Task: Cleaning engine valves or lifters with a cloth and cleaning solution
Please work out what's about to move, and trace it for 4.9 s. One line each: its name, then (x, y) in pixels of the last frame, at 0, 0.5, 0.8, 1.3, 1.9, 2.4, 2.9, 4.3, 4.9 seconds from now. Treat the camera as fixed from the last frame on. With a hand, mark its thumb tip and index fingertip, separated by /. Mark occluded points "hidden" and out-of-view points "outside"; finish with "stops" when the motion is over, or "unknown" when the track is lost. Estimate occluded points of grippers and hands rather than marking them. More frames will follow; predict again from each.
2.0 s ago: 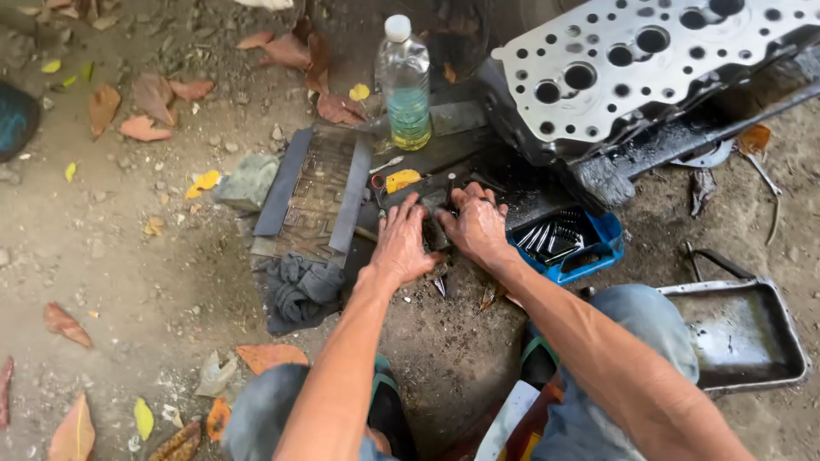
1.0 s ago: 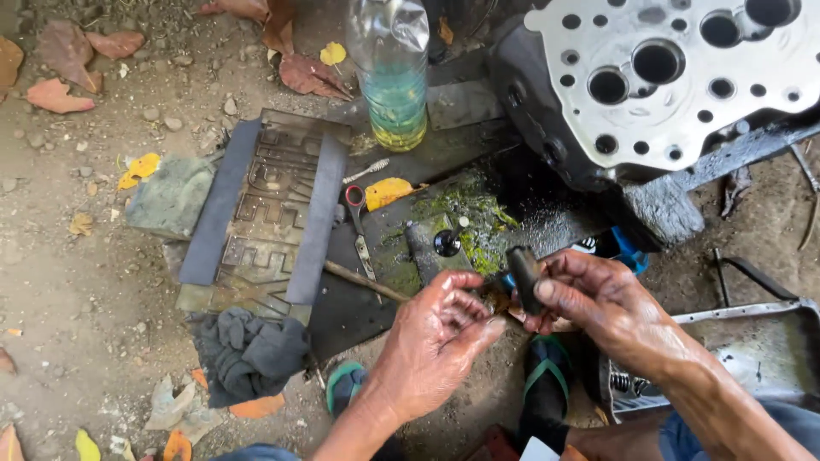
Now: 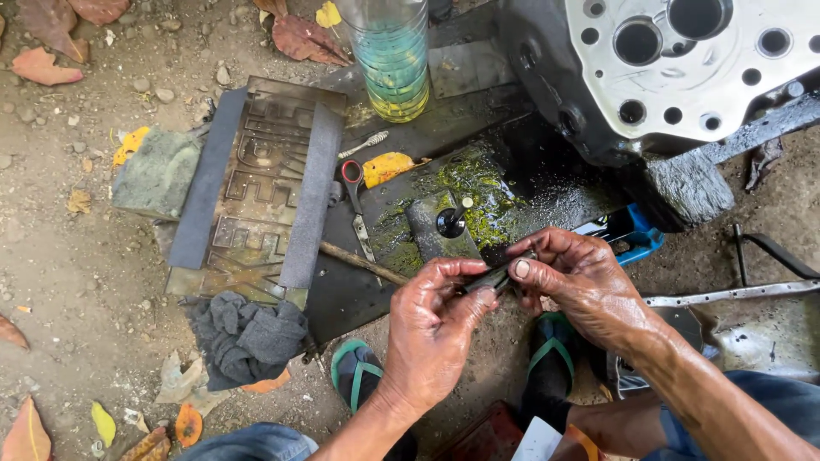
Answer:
folded dark sandpaper piece: (497, 274) (492, 279) (490, 279) (487, 284) (501, 275) (510, 261) (502, 263) (490, 252) (489, 250)
left hand: (486, 305)/(484, 276) (495, 317)/(488, 273) (468, 294)/(472, 261) (467, 286)/(460, 252) (481, 292)/(494, 275) (508, 332)/(521, 282) (503, 295)/(506, 288) (499, 288)/(500, 270) (493, 266)/(467, 227)
right hand: (518, 270)/(511, 258) (516, 288)/(507, 276) (511, 292)/(514, 284) (513, 291)/(519, 263) (524, 293)/(516, 268) (537, 278)/(539, 257) (535, 276)/(528, 263) (523, 277)/(517, 244) (513, 267)/(518, 280)

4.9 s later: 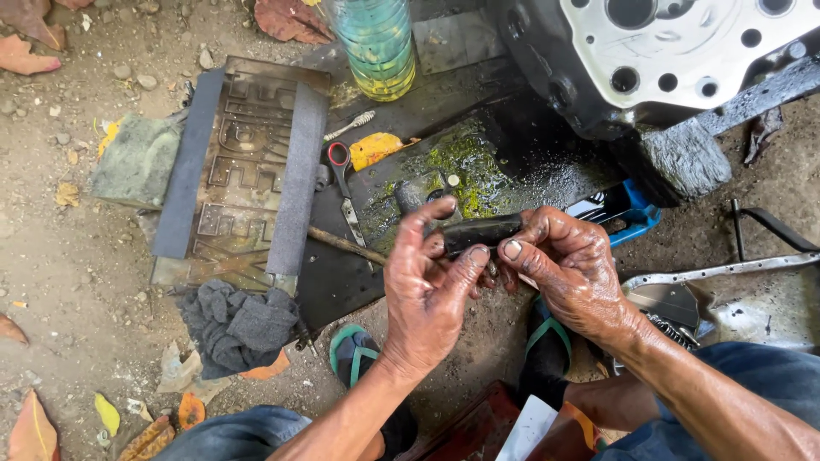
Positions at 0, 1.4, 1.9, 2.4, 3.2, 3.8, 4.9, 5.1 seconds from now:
folded dark sandpaper piece: (480, 232) (496, 250) (476, 247) (479, 267) (482, 201) (458, 235) (446, 220) (440, 215)
engine valve: (447, 192) (447, 192) (447, 192) (447, 192) (446, 191) (439, 229) (433, 212) (429, 209)
left hand: (483, 248)/(457, 208) (495, 265)/(496, 263) (479, 252)/(465, 220) (468, 265)/(476, 276) (452, 212)/(437, 201) (439, 242)/(434, 233) (438, 230)/(434, 233) (432, 232)/(428, 236)
right hand: (505, 249)/(510, 262) (515, 244)/(521, 253) (503, 240)/(509, 263) (488, 278)/(485, 272) (501, 208)/(502, 214) (483, 242)/(476, 219) (457, 252)/(449, 228) (452, 250)/(447, 229)

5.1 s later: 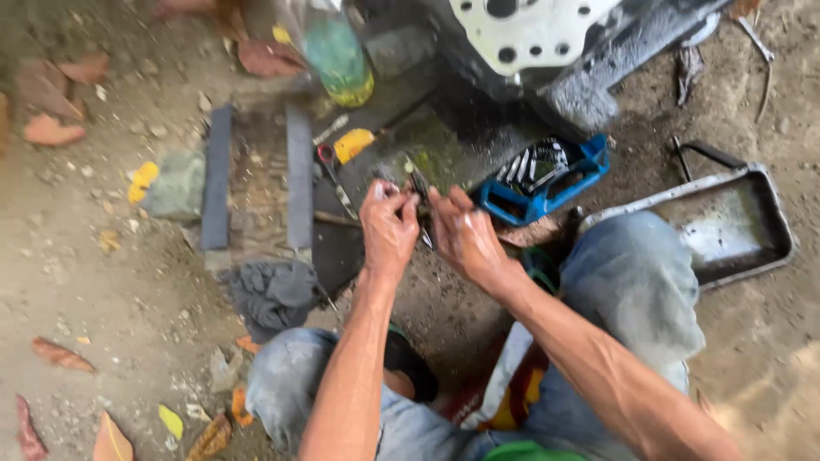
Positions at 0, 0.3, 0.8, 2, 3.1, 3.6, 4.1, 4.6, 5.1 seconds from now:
left hand: (417, 200)/(415, 205) (417, 200)/(413, 205) (417, 198)/(414, 197) (421, 198)/(420, 199) (408, 151)/(413, 188) (403, 156)/(402, 180) (406, 160)/(403, 185) (409, 161)/(410, 187) (408, 158)/(410, 187)
right hand: (437, 214)/(429, 198) (436, 210)/(426, 194) (435, 205)/(427, 199) (465, 198)/(453, 176) (430, 216)/(423, 203) (434, 217)/(426, 207) (435, 204)/(430, 199) (433, 202)/(425, 200) (432, 206)/(422, 198)

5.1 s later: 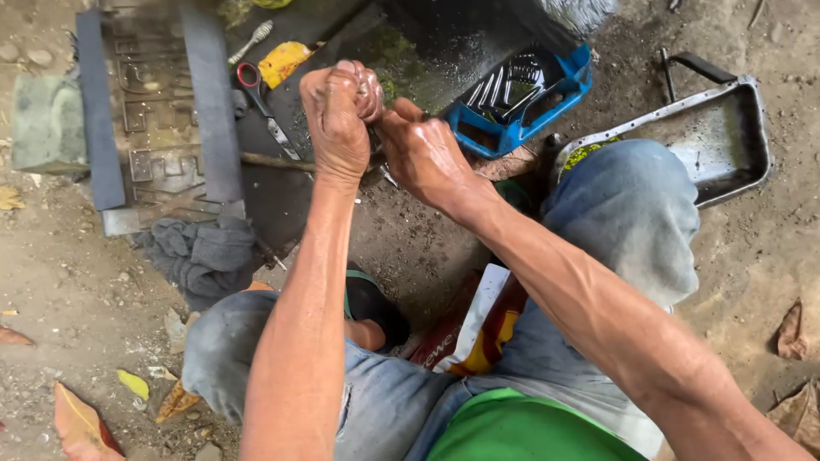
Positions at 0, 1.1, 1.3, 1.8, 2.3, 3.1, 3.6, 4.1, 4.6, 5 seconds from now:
folded dark sandpaper piece: hidden (390, 126) (390, 124) (389, 112) (394, 121) (386, 110) (374, 92) (387, 106) (386, 99) (390, 99)
engine valve: hidden (370, 108) (383, 106) (393, 93) (399, 94) (391, 91) (380, 101) (397, 82) (400, 74) (402, 74)
left hand: (352, 73)/(359, 115) (380, 136)/(374, 131) (388, 138)/(383, 134) (385, 135)/(382, 129) (386, 132)/(386, 124) (378, 123)/(381, 113) (379, 124)/(380, 119) (380, 117)/(377, 102) (378, 115)/(381, 101) (379, 117)/(385, 108)
right hand: (391, 139)/(378, 129) (403, 142)/(392, 120) (401, 137)/(390, 118) (402, 127)/(395, 108) (405, 134)/(394, 117) (398, 119)/(386, 107) (398, 113)/(384, 97) (400, 113)/(390, 93) (400, 106)/(388, 96) (401, 109)/(398, 109)

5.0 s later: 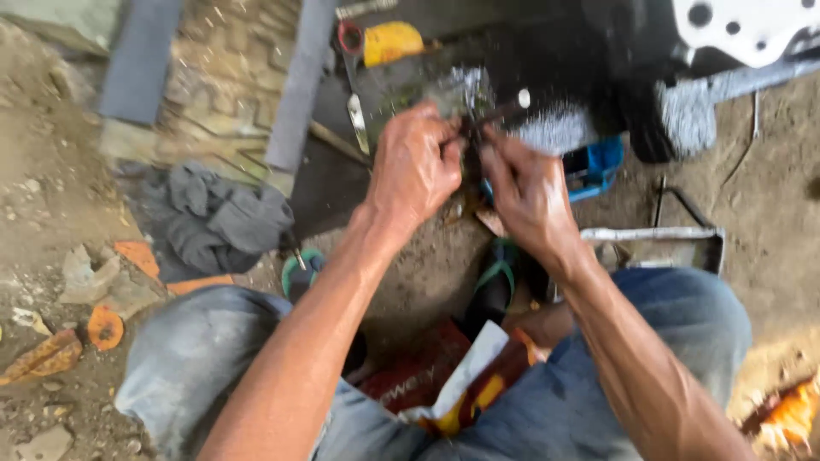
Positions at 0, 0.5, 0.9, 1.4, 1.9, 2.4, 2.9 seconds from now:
engine valve: (497, 114) (499, 109) (501, 118) (488, 117) (485, 116) (475, 119) (483, 114)
right hand: (484, 147)/(475, 144) (484, 140)/(470, 139) (482, 151)/(474, 142) (479, 157)/(477, 134) (477, 157)/(474, 126) (474, 158)/(472, 128) (472, 143)/(464, 121)

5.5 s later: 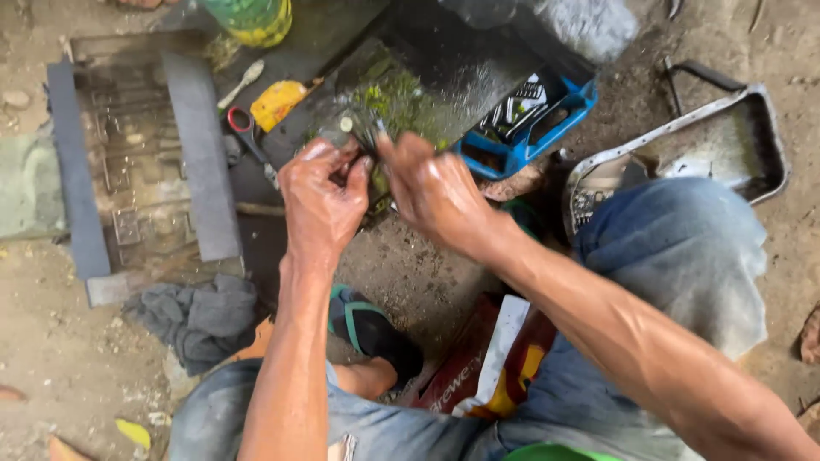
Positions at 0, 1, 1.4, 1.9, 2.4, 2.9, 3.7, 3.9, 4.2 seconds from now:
folded dark sandpaper piece: (368, 133) (363, 135) (384, 149) (383, 156) (390, 154) (374, 141) (377, 142) (372, 137) (367, 132)
engine valve: (350, 138) (365, 129) (380, 125) (381, 124) (388, 118) (383, 118) (374, 126) (375, 126) (372, 119)
left hand: (372, 165)/(365, 160) (373, 163)/(371, 152) (371, 158)/(375, 147) (374, 161)/(376, 146) (368, 160)/(376, 150) (370, 157)/(377, 144) (372, 163)/(374, 157) (370, 162)/(372, 160) (369, 163)/(372, 165)
right hand: (392, 170)/(373, 146) (391, 156)/(373, 125) (397, 160)/(381, 145) (391, 165)/(378, 172) (395, 149)/(385, 162) (396, 154)/(377, 145) (387, 158)/(375, 140) (390, 156)/(378, 136) (391, 151)/(381, 136)

